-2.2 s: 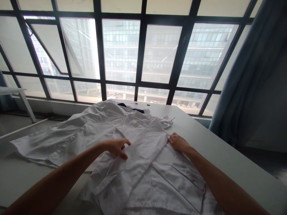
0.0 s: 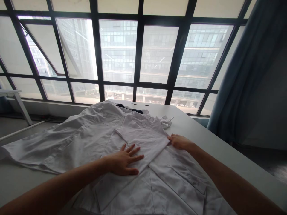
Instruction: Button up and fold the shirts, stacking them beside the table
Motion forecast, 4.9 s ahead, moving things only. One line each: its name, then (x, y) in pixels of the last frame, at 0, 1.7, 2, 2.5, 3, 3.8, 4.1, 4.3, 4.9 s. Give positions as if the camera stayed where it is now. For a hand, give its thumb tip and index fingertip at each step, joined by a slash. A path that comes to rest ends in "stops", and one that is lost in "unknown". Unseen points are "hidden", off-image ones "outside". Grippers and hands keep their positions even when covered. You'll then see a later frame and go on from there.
white button-up shirt: (146, 167) (141, 148) (141, 147) (139, 144) (142, 151) (144, 157) (143, 158) (145, 159) (154, 160)
left hand: (139, 174)/(144, 157) (131, 115)/(128, 117) (130, 115)/(129, 115) (126, 103)/(125, 102) (130, 129)/(129, 124) (115, 142)/(112, 138) (112, 155)/(108, 150) (112, 158)/(103, 155) (148, 169)/(141, 172)
right hand: (170, 141)/(168, 142) (154, 119)/(156, 117) (153, 119)/(156, 120) (156, 109)/(158, 109) (155, 130)/(153, 126) (168, 144)/(172, 138) (175, 149)/(178, 138) (178, 151)/(176, 141) (171, 146)/(170, 144)

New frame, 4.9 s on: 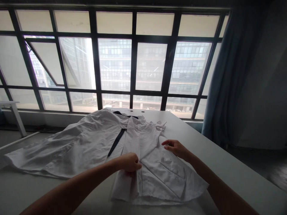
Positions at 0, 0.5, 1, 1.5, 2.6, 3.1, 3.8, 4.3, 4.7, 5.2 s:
white button-up shirt: (148, 160) (142, 160) (140, 161) (140, 159) (141, 159) (141, 158) (143, 162) (143, 161) stops
left hand: (143, 168)/(136, 172) (137, 173)/(143, 163) (138, 172)/(143, 161) (141, 184)/(142, 166) (147, 143)/(143, 145) (149, 140)/(142, 142) (153, 132)/(150, 131) (152, 126)/(150, 126) (151, 124)/(151, 123) (151, 148)/(153, 143)
right hand: (162, 146)/(162, 145) (151, 151)/(149, 150) (140, 155)/(137, 151) (142, 157)/(142, 149) (147, 155)/(146, 156) (146, 170)/(146, 154) (147, 171)/(147, 155) (148, 172)/(149, 157) (148, 172)/(149, 156) (148, 173)/(148, 152)

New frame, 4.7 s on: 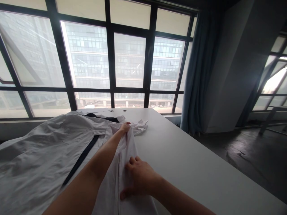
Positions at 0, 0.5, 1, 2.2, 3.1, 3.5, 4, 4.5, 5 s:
white button-up shirt: (121, 173) (119, 176) (115, 172) (116, 168) (115, 164) (118, 162) (118, 163) (115, 175) (119, 180)
left hand: (131, 126)/(131, 124) (130, 156)/(133, 149) (113, 139)/(114, 139) (111, 129)/(110, 129) (111, 131)/(110, 129) (108, 126)/(107, 130) (111, 130)/(107, 132) (108, 147)/(108, 137) (81, 196)/(99, 176)
right hand: (120, 201)/(125, 171) (121, 201)/(124, 166) (116, 182)/(117, 166) (116, 170)/(119, 158) (102, 198)/(102, 173) (101, 193)/(100, 168) outside/(93, 186) (112, 179)/(109, 164) (142, 167)/(136, 153)

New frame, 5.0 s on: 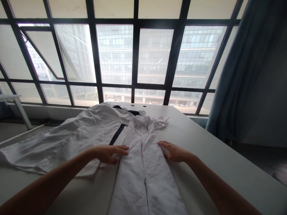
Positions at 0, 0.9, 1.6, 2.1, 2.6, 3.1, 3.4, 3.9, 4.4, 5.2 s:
white button-up shirt: (143, 160) (146, 169) (143, 167) (144, 171) (144, 170) (145, 169) (144, 168) (146, 164) (155, 153) (154, 151)
left hand: (118, 163)/(129, 153) (132, 156)/(134, 160) (130, 141)/(127, 142) (131, 139)/(127, 142) (125, 142)/(126, 134) (138, 177)/(145, 157) (137, 166)/(143, 154) (139, 170)/(147, 160) (139, 178)/(144, 165) (140, 166)/(142, 168)
right hand: (164, 155)/(158, 143) (158, 155)/(159, 163) (155, 141)/(153, 141) (153, 143)/(154, 144) (156, 144)/(161, 138) (149, 153)/(147, 140) (149, 147)/(150, 139) (154, 143)/(156, 135) (168, 139)/(172, 132) (149, 192)/(150, 177)

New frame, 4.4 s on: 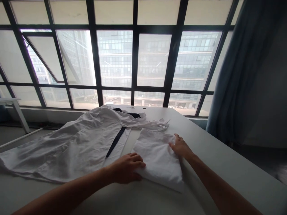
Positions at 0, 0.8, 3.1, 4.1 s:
white button-up shirt: (157, 156) (156, 152) (150, 159) hidden
left hand: (143, 183)/(147, 169) (144, 170)/(145, 172) (137, 155)/(140, 156) (140, 162)/(144, 163)
right hand: (170, 142)/(174, 134) (153, 198)/(154, 181) unknown

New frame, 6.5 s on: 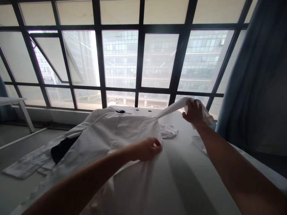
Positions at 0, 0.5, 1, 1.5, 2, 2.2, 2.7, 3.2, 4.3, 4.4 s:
white button-up shirt: (117, 146) (132, 154) (137, 163) (143, 172) (148, 177) (149, 179) (152, 176) (147, 169) (151, 174) (151, 174)
right hand: (183, 111)/(189, 99) (204, 121)/(212, 113) unknown

